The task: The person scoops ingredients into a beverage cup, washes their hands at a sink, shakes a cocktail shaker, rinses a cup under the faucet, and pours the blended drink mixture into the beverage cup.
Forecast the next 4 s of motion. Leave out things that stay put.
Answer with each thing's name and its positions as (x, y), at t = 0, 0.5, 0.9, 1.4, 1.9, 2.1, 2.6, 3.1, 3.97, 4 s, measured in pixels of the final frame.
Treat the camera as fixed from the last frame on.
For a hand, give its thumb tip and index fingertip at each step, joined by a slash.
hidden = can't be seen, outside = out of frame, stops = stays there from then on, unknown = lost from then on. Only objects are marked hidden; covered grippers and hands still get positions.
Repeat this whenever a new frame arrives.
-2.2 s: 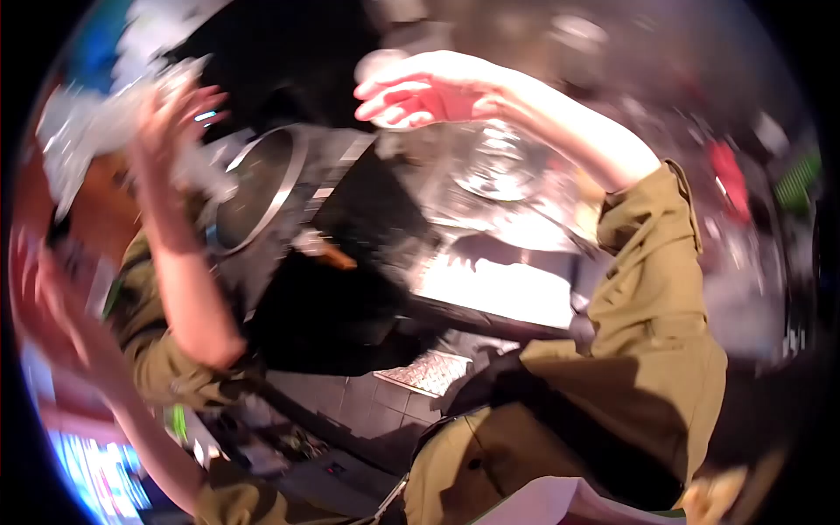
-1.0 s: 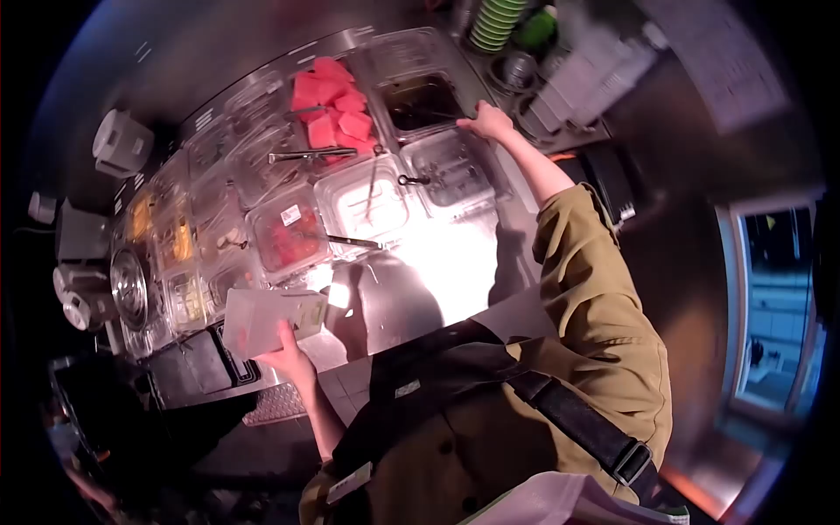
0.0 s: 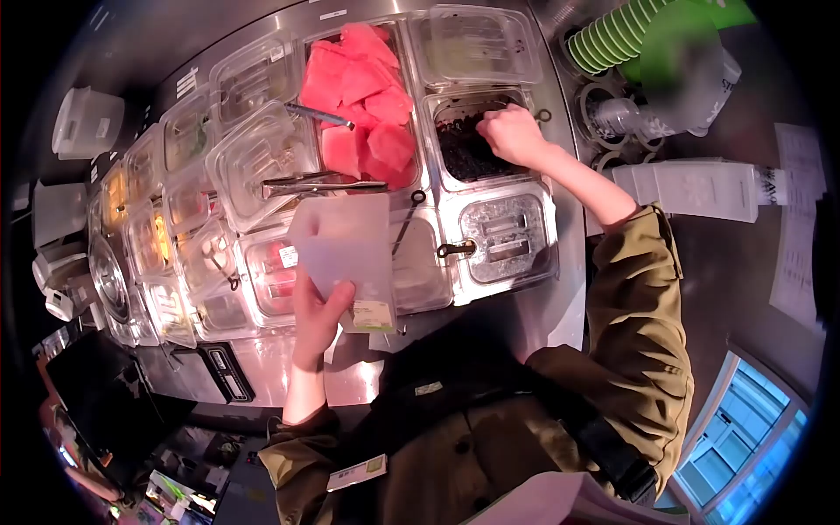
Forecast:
translucent square beverage cup: (345, 260) (428, 208) (483, 163) (331, 240) (269, 321) (289, 318) (295, 328) (363, 356) (345, 377) (343, 372)
small black ladle: (505, 125) (508, 122) (532, 134) (511, 126) (517, 131) (517, 131) (517, 131) (517, 131) hidden hidden
clear plastic container lid: (475, 46) (475, 46) (475, 46) (475, 46) (468, 60) (472, 67) (477, 131) stops
clear notched container lid: (505, 236) (505, 236) (505, 236) (505, 236) (505, 236) (505, 236) (505, 236) (508, 247) (524, 142) (519, 141)
left hand: (350, 281)/(322, 232) (426, 214)/(414, 162) (478, 183)/(459, 123) (360, 269)/(303, 214) (275, 333)/(230, 283) (283, 340)/(250, 288) (319, 356)/(282, 299) (395, 391)/(349, 324) (322, 416)/(293, 351) (320, 412)/(292, 348)
right hand: (492, 136)/(491, 135) (535, 122)/(529, 119) (607, 158)/(592, 132) (539, 135)/(534, 125) (489, 43)/(489, 35) (488, 50)/(485, 40) (495, 230)/(498, 226) (506, 253)/(504, 239) (526, 142)/(527, 138) (524, 140)/(525, 136)

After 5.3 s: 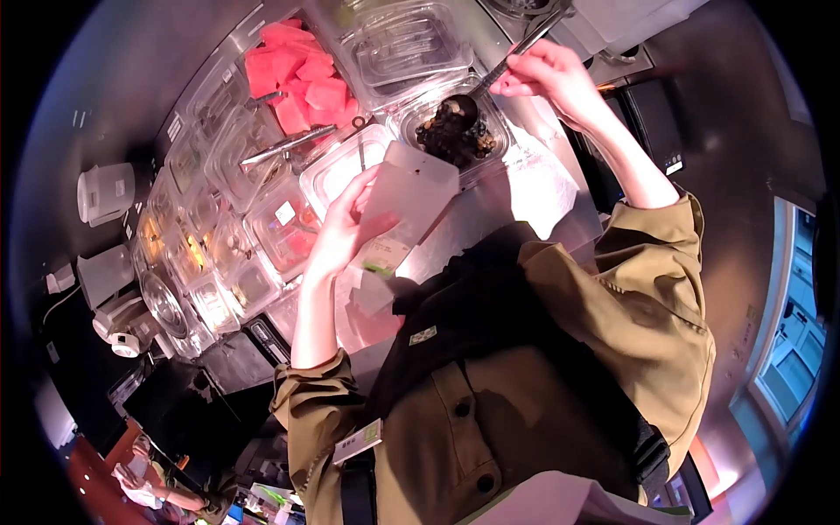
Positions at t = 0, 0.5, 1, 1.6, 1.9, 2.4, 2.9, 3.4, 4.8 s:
translucent square beverage cup: (404, 206) (422, 160) (286, 226) (300, 223) (305, 235) (320, 327) (346, 333) (345, 442) (289, 503)
long black slotted scoop: (503, 68) (549, 74) (425, 141) (470, 121) (470, 121) hidden hidden hidden hidden
clear notched container lid: (404, 47) (404, 47) (404, 47) (405, 45) (412, 45) (450, 149) (470, 140) (470, 140) hidden
left hand: (395, 221)/(384, 166) (414, 194)/(395, 129) (293, 257)/(266, 220) (300, 251)/(276, 223) (296, 253)/(276, 231) (307, 344)/(295, 326) (326, 354)/(321, 327) (318, 466)/(329, 432) (291, 510)/(291, 505)
right hand: (513, 58)/(509, 66) (565, 81)/(548, 68) (438, 138)/(441, 134) (422, 50)/(418, 36) (428, 46)/(420, 34) (407, 149)/(398, 147) (431, 288)/(420, 291) (359, 376)/(355, 382) (244, 478)/(248, 479)

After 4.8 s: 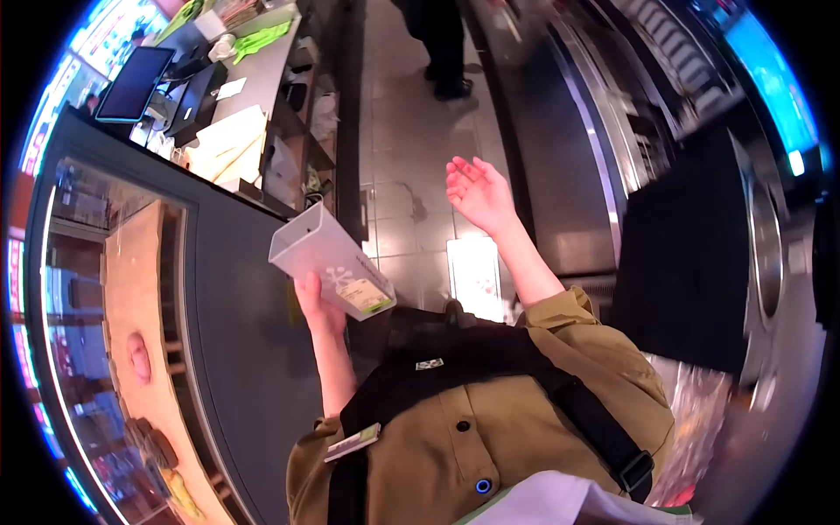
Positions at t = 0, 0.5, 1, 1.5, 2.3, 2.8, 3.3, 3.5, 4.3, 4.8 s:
translucent square beverage cup: (331, 262) (291, 67) outside outside outside stops
left hand: (308, 274)/(309, 249) (271, 68)/(277, 70) outside outside outside outside outside outside outside outside
right hand: (476, 160)/(458, 161) outside outside outside outside outside outside outside outside outside

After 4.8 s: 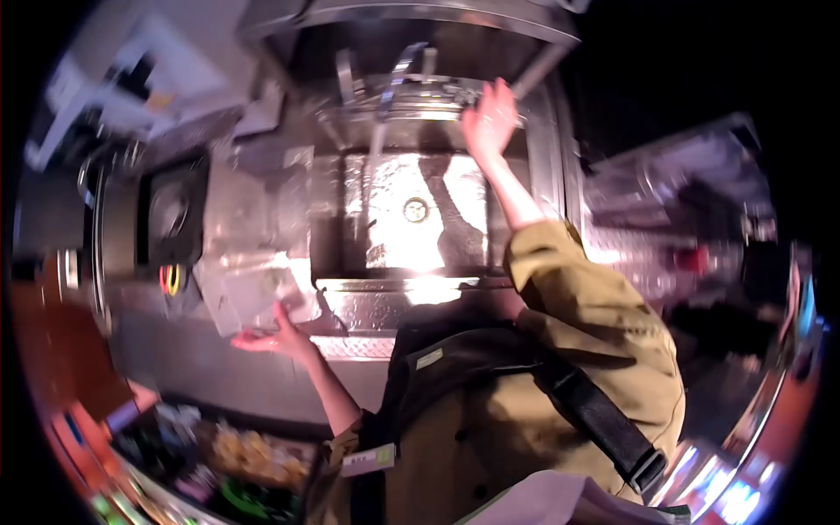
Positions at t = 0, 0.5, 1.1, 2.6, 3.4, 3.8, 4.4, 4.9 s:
translucent square beverage cup: (256, 291) (304, 305) (633, 250) (639, 246) stops
clear cocktail shaker with red drink: (705, 260) (705, 260) (705, 260) (698, 259) (734, 385) (722, 394) (751, 387) (743, 353)
clear domed shaker lid: (658, 283) (658, 283) (709, 293) (732, 275) (687, 387) (679, 375) (713, 343) (695, 339)
small clear shaker cap: hidden hidden (720, 298) (741, 281) (691, 390) (690, 385) (721, 350) (708, 370)
chrome faucet handle: (478, 100) (453, 93) (453, 93) (453, 93) hidden hidden hidden hidden
left hand: (273, 305)/(238, 334) (337, 320)/(304, 323) (646, 267)/(642, 252) (684, 240)/(684, 244) (715, 318)/(712, 303) (668, 327)/(668, 305) (707, 318)/(703, 296) (712, 312)/(701, 276)
right hand: (475, 110)/(489, 87) (546, 194)/(545, 178) (717, 307)/(726, 290) (746, 285)/(736, 262) (724, 385)/(747, 352) (705, 397)/(729, 382) (706, 413)/(731, 409) (717, 366)/(735, 339)

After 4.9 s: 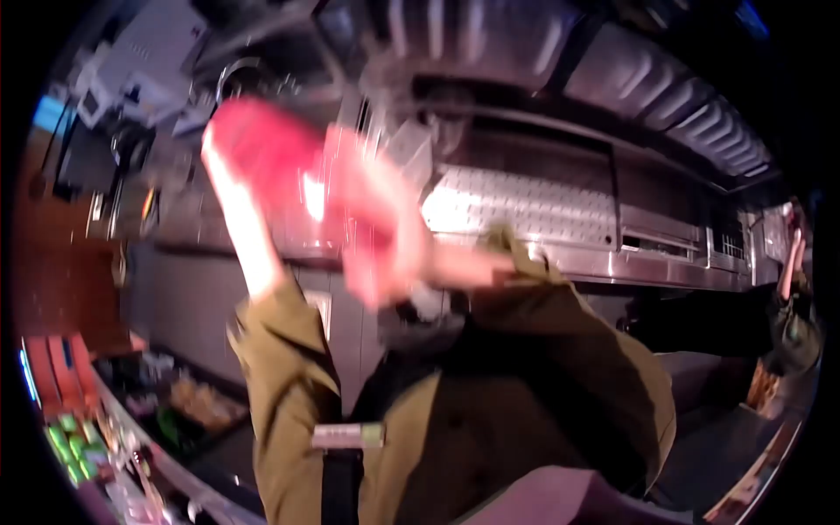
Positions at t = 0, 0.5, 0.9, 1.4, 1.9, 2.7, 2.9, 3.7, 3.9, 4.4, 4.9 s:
clear cocktail shaker with red drink: (273, 160) (259, 213) (254, 200) (333, 269) (514, 369) (649, 347) (657, 341) (688, 342) (645, 371) (576, 470) (506, 505)
clear domed shaker lid: (357, 217) (350, 296) (324, 243) (349, 314) (485, 398) (653, 366) (662, 357) (689, 369) (651, 405) (604, 474) (566, 501)
small clear shaker cap: (370, 273) (388, 327) hidden hidden hidden hidden hidden hidden hidden (614, 474) (584, 504)
left hand: (225, 124)/(244, 105) (205, 152)/(220, 121) (234, 222)/(251, 195) (380, 362)/(389, 346) (507, 393)/(506, 380) (617, 394)/(608, 385) (626, 387)/(617, 380) (710, 339)/(686, 295) (617, 349)/(604, 279) (537, 462)/(586, 357) (421, 521)/(443, 471)
right hand: (345, 245)/(325, 163) (355, 272)/(338, 217) (352, 334)/(318, 254) (419, 398)/(382, 292) (492, 438)/(506, 385) (690, 393)/(682, 350) (697, 379)/(690, 340) (695, 401)/(720, 354) (684, 424)/(715, 393) (619, 482)/(644, 485) (571, 499)/(598, 503)

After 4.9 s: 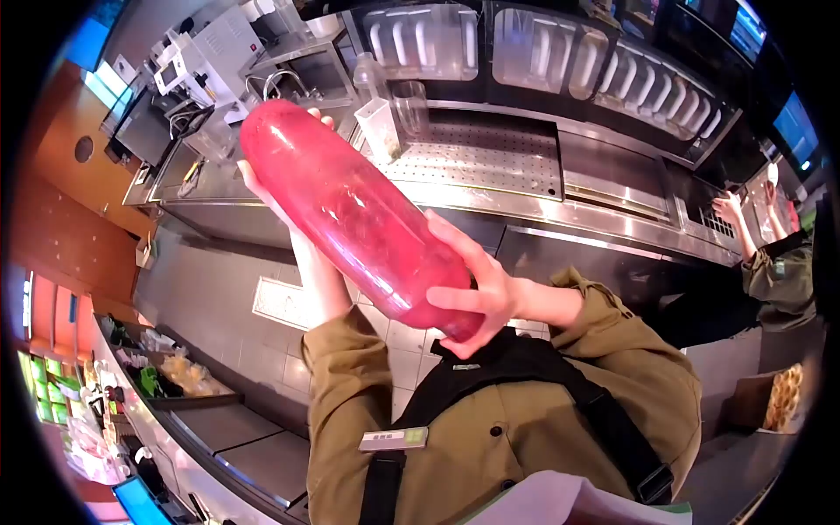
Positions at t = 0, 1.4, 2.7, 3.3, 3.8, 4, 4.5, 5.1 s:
translucent square beverage cup: (379, 130) (379, 130) (379, 130) (379, 130) (379, 130) (379, 130) (382, 126) (415, 133)
clear cocktail shaker with red drink: (331, 197) (586, 122) (533, 142) (498, 125) (435, 116) (390, 153) (324, 145) (358, 136)
clear domed shaker lid: (423, 283) (592, 179) (524, 119) (465, 74) (375, 54) (326, 113) (285, 98) (330, 94)
small clear shaker cap: (461, 319) (573, 214) (519, 100) (540, 68) (499, 167) stops
left hand: (269, 123)/(293, 101) (548, 72)/(563, 90) (543, 153)/(502, 115) (495, 105)/(445, 79) (406, 82)/(384, 72) (358, 120)/(342, 117) (309, 133)/(292, 121) (336, 122)/(332, 107)
right hand: (434, 293)/(423, 213) (603, 192)/(623, 150) (523, 107)/(533, 103) (547, 67)/(541, 64) (497, 166)/(510, 149) (484, 150)/(488, 136) (375, 142)/(400, 126) (430, 153)/(438, 126)

